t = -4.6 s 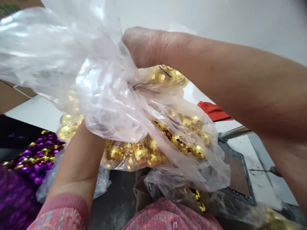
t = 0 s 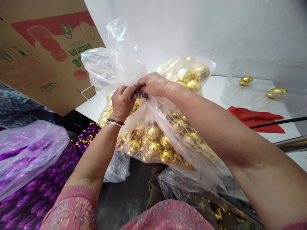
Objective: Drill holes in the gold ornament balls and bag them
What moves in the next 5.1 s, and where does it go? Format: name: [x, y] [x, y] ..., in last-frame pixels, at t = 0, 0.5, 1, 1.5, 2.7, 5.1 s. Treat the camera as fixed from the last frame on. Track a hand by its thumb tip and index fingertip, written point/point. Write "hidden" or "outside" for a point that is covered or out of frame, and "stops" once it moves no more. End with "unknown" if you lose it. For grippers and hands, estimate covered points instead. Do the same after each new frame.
large clear bag of gold balls: [156, 125] [157, 125] [158, 126] [160, 127] [154, 122] [152, 103]
purple ribbon tie: [143, 94] [144, 94] [143, 94] [145, 94] [147, 83] [147, 83]
left hand: [136, 91]/[135, 89] [131, 99]/[127, 101] [139, 97]/[141, 99] [135, 86]/[132, 95] [122, 139]/[111, 136] [163, 144]/[164, 142]

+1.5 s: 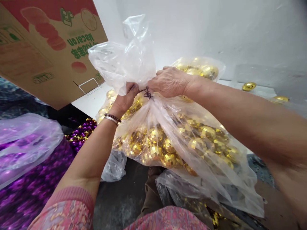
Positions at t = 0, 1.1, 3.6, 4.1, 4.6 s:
large clear bag of gold balls: [161, 128] [155, 121] [152, 102] [153, 106] [157, 109]
purple ribbon tie: [148, 93] [151, 81] stops
left hand: [139, 84]/[134, 93] [121, 140]/[108, 135] [163, 147]/[165, 145] [161, 150]/[162, 148] [172, 161]/[168, 149]
right hand: [153, 87]/[155, 87] [208, 151]/[213, 132] [185, 132]/[186, 129] unknown

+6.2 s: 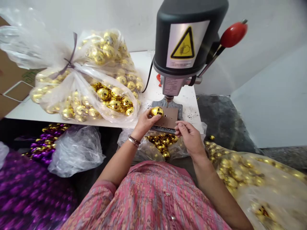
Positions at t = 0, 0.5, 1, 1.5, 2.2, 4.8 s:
gold ornament ball: [157, 113] [165, 112] [166, 112] [167, 112] [167, 113] hidden
drill press lever with red knob: [233, 35] [233, 35] [233, 35] [231, 37] [202, 106] hidden
left hand: [160, 115]/[159, 113] [166, 118]/[163, 108] [168, 119]/[166, 108] [168, 119]/[167, 108] [168, 119]/[167, 110] [154, 168]/[153, 173]
right hand: [178, 122]/[173, 123] [189, 125]/[183, 127] [203, 115]/[196, 118] outside [231, 84]/[216, 80] [175, 156]/[176, 147]

